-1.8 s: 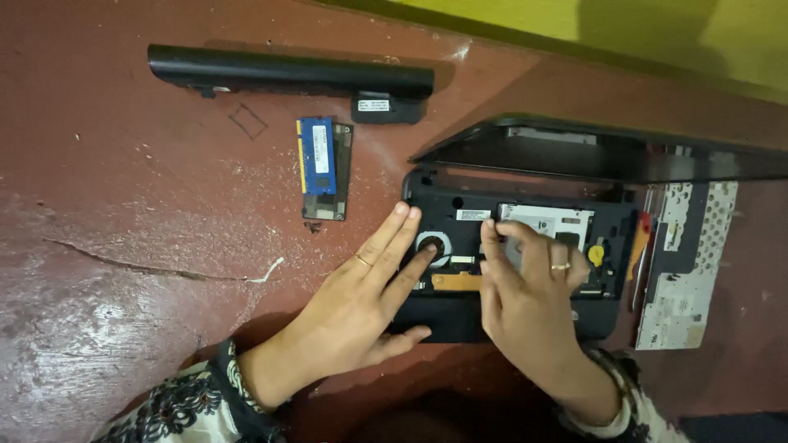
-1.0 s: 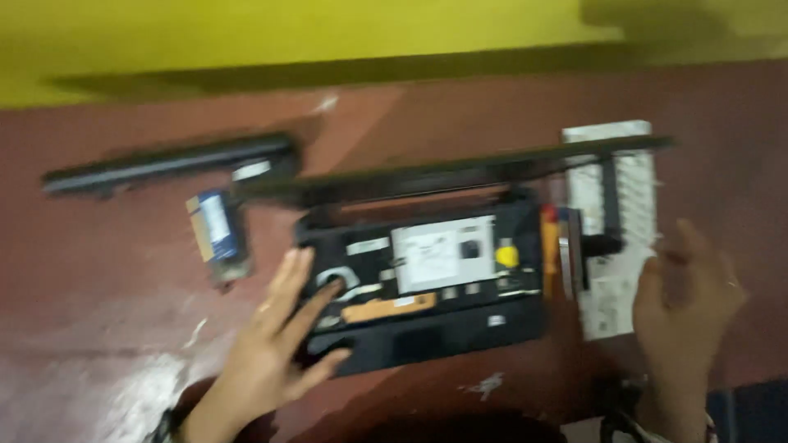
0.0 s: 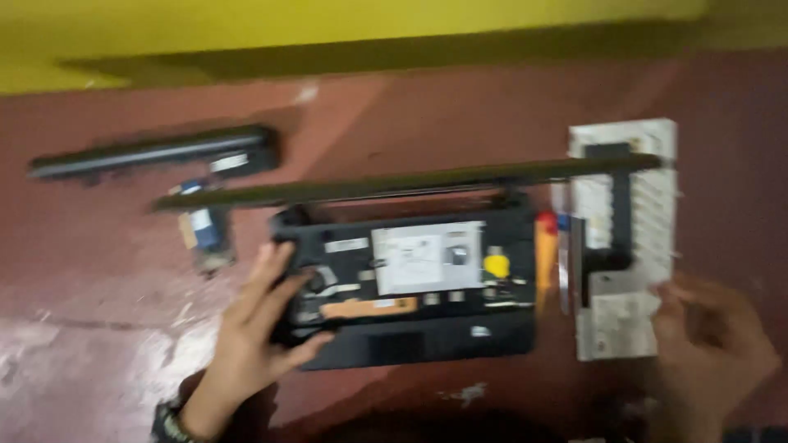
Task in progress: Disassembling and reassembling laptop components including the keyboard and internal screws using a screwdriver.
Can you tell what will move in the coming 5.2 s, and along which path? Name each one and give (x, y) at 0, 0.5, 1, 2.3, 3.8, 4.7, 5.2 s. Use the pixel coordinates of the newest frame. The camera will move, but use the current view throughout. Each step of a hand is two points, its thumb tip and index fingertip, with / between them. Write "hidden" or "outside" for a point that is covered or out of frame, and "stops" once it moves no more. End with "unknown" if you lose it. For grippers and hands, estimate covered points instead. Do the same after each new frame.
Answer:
left hand: (329, 336)/(309, 275) (297, 366)/(285, 300) (290, 365)/(284, 305) (292, 364)/(278, 298) (286, 317)/(296, 293) (274, 343)/(282, 303) (275, 343)/(283, 304)
right hand: (673, 293)/(674, 290) (344, 301)/(346, 298) (302, 272)/(304, 262) (328, 285)/(308, 264) (631, 294)/(632, 287) (337, 311)/(335, 307) (348, 308)/(337, 299)

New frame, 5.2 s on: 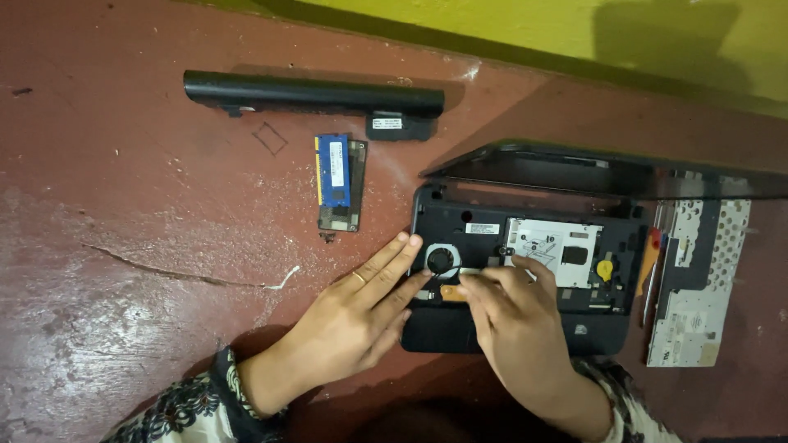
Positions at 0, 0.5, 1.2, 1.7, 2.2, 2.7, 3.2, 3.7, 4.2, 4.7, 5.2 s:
left hand: (411, 311)/(429, 271) (410, 312)/(429, 272) (409, 312)/(429, 273) (411, 312)/(431, 272) (411, 312)/(430, 272) (412, 310)/(430, 272) (411, 311)/(432, 273) (411, 311)/(434, 272) (467, 336)/(470, 276) (460, 313)/(450, 269) (426, 296)/(433, 279)
right hand: (466, 286)/(462, 275) (464, 282)/(463, 274) (461, 292)/(462, 282) (463, 292)/(471, 278) (464, 283)/(465, 280) (466, 284)/(467, 282) (467, 283)/(466, 281) (481, 315)/(464, 278) (694, 297)/(700, 274) (685, 292)/(678, 292) (637, 312)/(636, 304)

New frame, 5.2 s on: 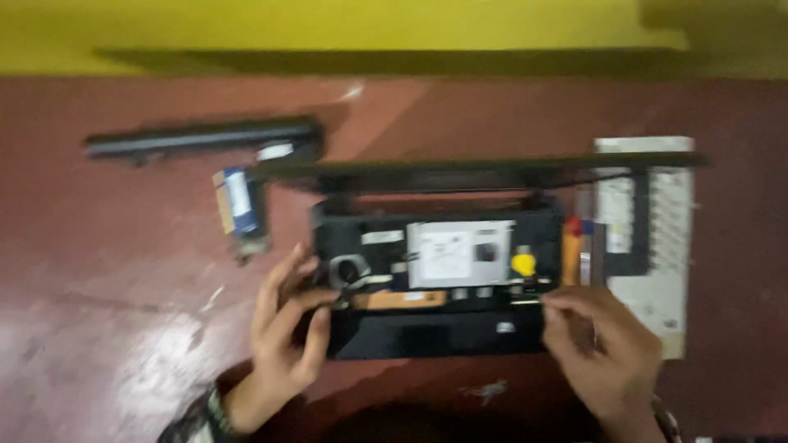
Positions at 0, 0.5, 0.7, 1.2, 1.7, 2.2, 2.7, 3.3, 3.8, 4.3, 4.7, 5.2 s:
orange screwdriver with red cap: (571, 260) (571, 260) (571, 260) (571, 260) (571, 260) (571, 260) (571, 260) (574, 292) (573, 285) (649, 298) (624, 284) (587, 312)
left hand: (319, 311)/(333, 294) (281, 301)/(299, 280) (280, 302)/(296, 279) (282, 306)/(298, 281) (285, 306)/(300, 279) (291, 306)/(300, 282) (313, 320)/(309, 277) (358, 331)/(341, 265) stops
right hand: (550, 309)/(548, 301) (320, 302)/(323, 302) (316, 304)/(316, 301) (336, 333)/(316, 299) (329, 312)/(325, 297) (316, 306)/(315, 307) (581, 256)/(587, 217) (575, 279)/(586, 251) (566, 302)/(569, 248) (655, 306)/(708, 292) (620, 291)/(675, 280) (549, 310)/(591, 307)

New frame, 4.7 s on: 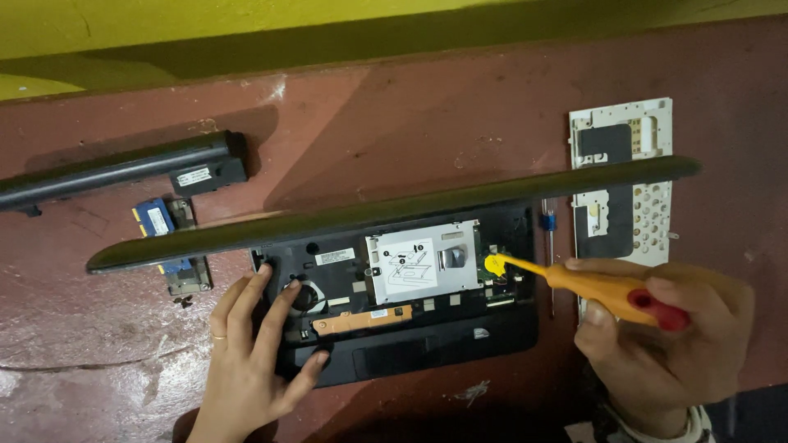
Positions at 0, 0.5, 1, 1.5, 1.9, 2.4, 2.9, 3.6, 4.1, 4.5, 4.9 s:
orange screwdriver with red cap: (597, 289) (557, 328) (554, 321) (558, 310) (562, 301) (559, 288) (562, 304) (556, 328) (691, 334) (662, 304) (648, 295)
left hand: (325, 354)/(296, 288) (325, 353)/(296, 288) (439, 356)/(445, 309) (543, 302)/(544, 312) (557, 315)/(565, 296) (552, 304)/(558, 289) (565, 326)/(558, 292) (534, 300)/(573, 283) (457, 396)/(463, 357) (448, 377)/(461, 350) (449, 375)/(460, 348)
right hand: (595, 291)/(653, 279) (518, 324)/(562, 319) (536, 350)/(559, 312) (603, 346)/(559, 337) (525, 345)/(597, 282) (512, 308)/(622, 311) (522, 290)/(610, 317) (559, 338)/(549, 335) (700, 309)/(771, 349) (678, 285)/(737, 310) (665, 280)/(724, 301)

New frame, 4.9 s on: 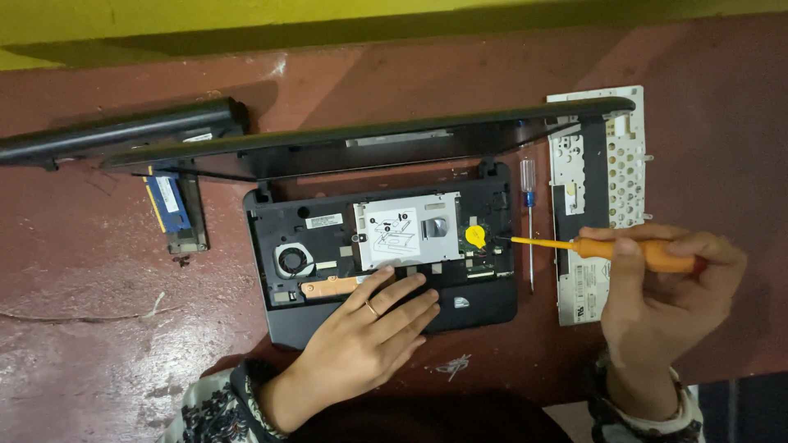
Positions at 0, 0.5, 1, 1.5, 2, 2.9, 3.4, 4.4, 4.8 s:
orange screwdriver with red cap: (609, 250) (575, 272) (550, 276) (560, 265) (560, 256) (562, 264) (557, 265) (551, 260) (605, 294)
left hand: (427, 333)/(438, 307) (428, 333)/(439, 305) (463, 324)/(473, 294) (562, 286)/(566, 274) (549, 266)/(591, 230) (557, 274)/(570, 254) (550, 288)/(590, 263) (470, 292)/(494, 239) (440, 338)/(459, 296)
right hand: (627, 238)/(676, 251) (550, 271)/(585, 277) (541, 308)/(590, 281) (619, 304)/(565, 270) (589, 298)/(560, 256) (525, 259)/(633, 295) (561, 283)/(570, 253) (542, 263)/(567, 247) (595, 255)/(672, 297)

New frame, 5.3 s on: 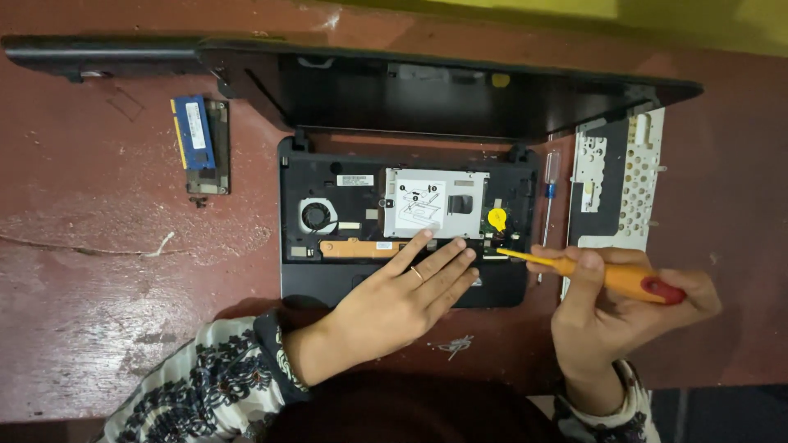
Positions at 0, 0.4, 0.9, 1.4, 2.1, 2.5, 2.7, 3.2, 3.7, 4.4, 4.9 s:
orange screwdriver with red cap: (596, 273) (582, 272) (535, 284) (544, 280) (539, 266) (547, 265) (544, 271) (532, 281) (535, 264) (574, 269) (520, 252)
left hand: (453, 302)/(477, 274) (452, 300)/(477, 274) (502, 312)/(520, 242) (536, 312)/(590, 261) (535, 287)/(532, 261) (536, 301)/(565, 251) (533, 289)/(535, 268) (537, 300)/(554, 261) (528, 272)/(548, 261) (401, 323)/(423, 272) (399, 321)/(422, 271)
right hand: (602, 248)/(653, 275) (576, 245)/(631, 275) (510, 314)/(578, 289) (550, 314)/(577, 269) (508, 308)/(613, 319) (554, 290)/(602, 271) (516, 305)/(626, 317) (542, 309)/(539, 280) (507, 304)/(543, 235) (588, 257)/(641, 263) (534, 240)/(568, 234)

